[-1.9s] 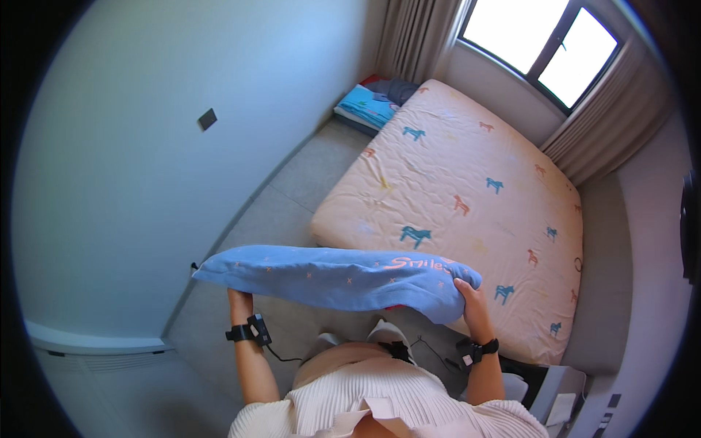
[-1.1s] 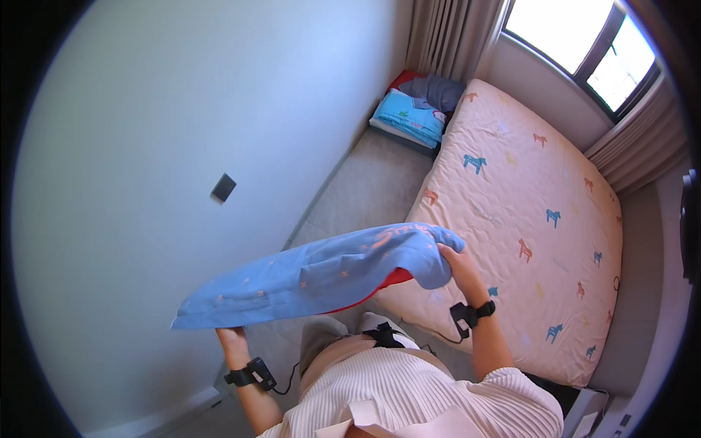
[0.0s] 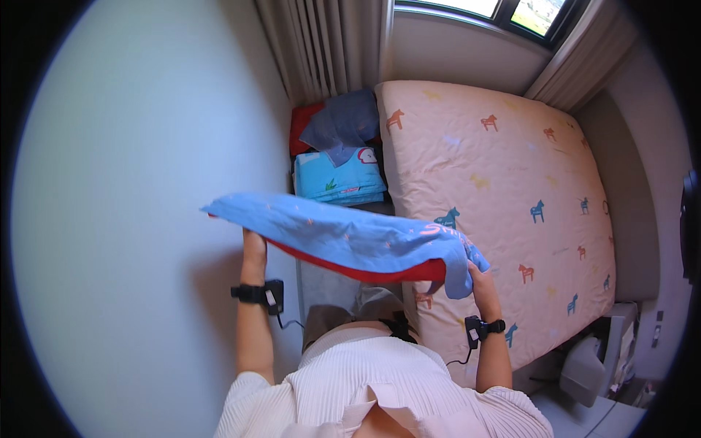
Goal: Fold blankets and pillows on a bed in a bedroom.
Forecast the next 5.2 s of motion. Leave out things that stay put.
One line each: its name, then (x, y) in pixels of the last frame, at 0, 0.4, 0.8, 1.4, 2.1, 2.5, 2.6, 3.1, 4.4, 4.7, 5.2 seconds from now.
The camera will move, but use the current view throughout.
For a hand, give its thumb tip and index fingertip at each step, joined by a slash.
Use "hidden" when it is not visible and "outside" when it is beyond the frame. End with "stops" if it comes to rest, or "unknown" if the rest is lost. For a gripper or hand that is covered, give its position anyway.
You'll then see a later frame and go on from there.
blue and red Smile pillow: (348, 238) (338, 152) (357, 156) stops
left hand: (257, 210)/(261, 202) (275, 59)/(279, 59) (298, 108)/(300, 110) (423, 192)/(426, 199) (486, 392)/(477, 395) outside outside outside/(499, 437) (630, 320)/(627, 308) unknown
right hand: (468, 262)/(461, 251) (383, 213)/(387, 210) (382, 202)/(389, 202) (413, 337)/(418, 336) outside outside outside outside (640, 356)/(642, 351) (670, 308)/(670, 301) (627, 216)/(627, 214)

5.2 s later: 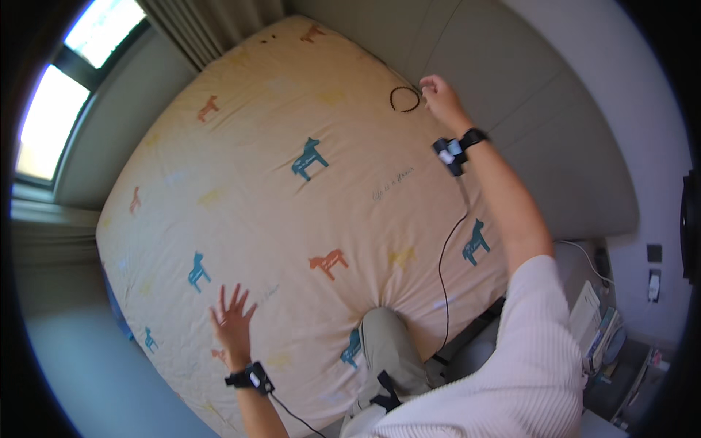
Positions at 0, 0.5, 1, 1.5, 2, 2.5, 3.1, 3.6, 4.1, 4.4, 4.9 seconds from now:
black wavy headband: (404, 100) (404, 100) (397, 98) (388, 114) (348, 298) outside (556, 379) (570, 338) stops
left hand: (212, 306)/(229, 285) (287, 230)/(303, 235) (287, 230)/(303, 235) (287, 230)/(305, 234) (329, 300)/(338, 303) outside outside (464, 420)/(469, 408) outside outside outside
right hand: (422, 92)/(423, 87) (396, 108)/(405, 107) (399, 110)/(409, 109) (380, 139)/(381, 145) (363, 293)/(366, 305) (376, 431)/(377, 428) (542, 393)/(535, 393) (549, 329)/(548, 326) (556, 376)/(552, 370) outside unknown

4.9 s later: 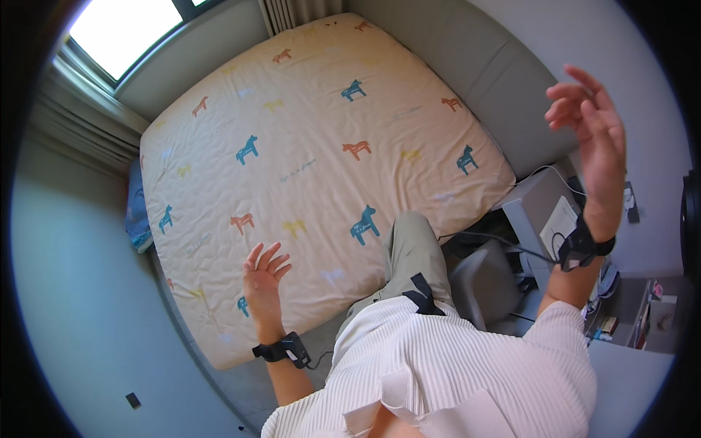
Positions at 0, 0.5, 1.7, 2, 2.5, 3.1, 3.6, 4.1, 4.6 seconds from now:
small yellow and black hair clips: (331, 24) (331, 24) (331, 24) (331, 24) (331, 24) (331, 24) (331, 24) (330, 27) (349, 14)
left hand: (244, 263)/(263, 244) (229, 97)/(241, 99) (270, 57)/(284, 59) (271, 35)/(287, 38) (316, 4)/(329, 7) outside (333, 22)/(331, 26) (332, 32)/(328, 32) (347, 20)/(348, 21)
right hand: (588, 100)/(562, 71) (487, 54)/(482, 50) (404, 22)/(405, 25) (437, 14)/(438, 17) (410, 18)/(407, 21) outside/(405, 2) outside outside outside/(419, 1)

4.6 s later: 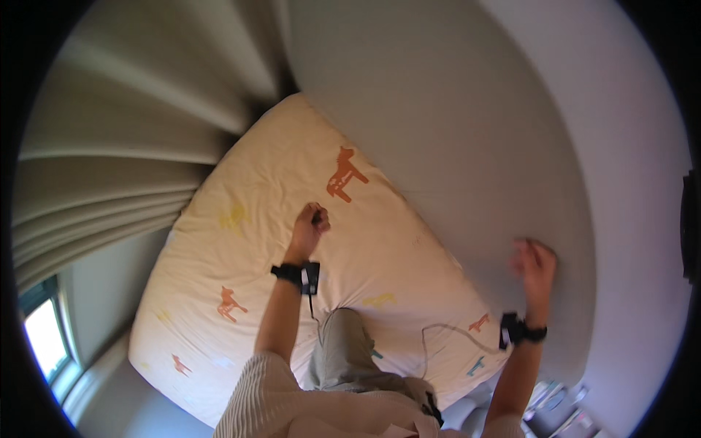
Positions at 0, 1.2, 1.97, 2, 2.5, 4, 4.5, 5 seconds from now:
small yellow and black hair clips: (317, 217) hidden hidden hidden outside outside outside (518, 392)
left hand: (311, 205)/(315, 209) outside outside outside outside outside outside outside
right hand: (523, 244)/(516, 248) (443, 402)/(440, 406) outside outside outside outside outside (518, 390)/(516, 386)

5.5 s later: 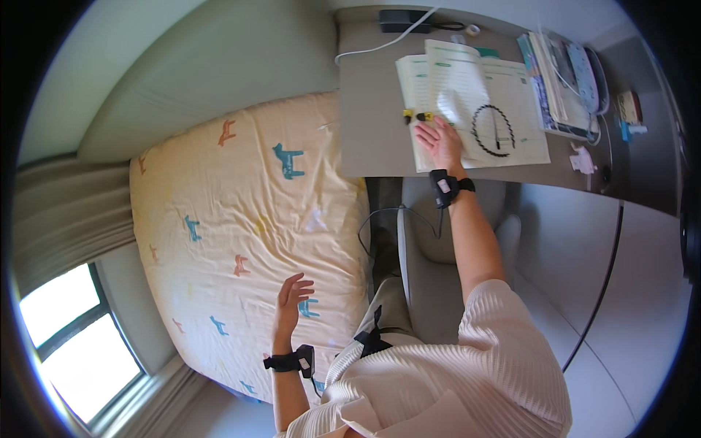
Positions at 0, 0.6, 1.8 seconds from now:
left hand: (297, 285)/(303, 274) (262, 344)/(277, 328) (306, 339)/(315, 337)
right hand: (441, 124)/(435, 117) (401, 159)/(400, 156) (348, 165)/(353, 164)

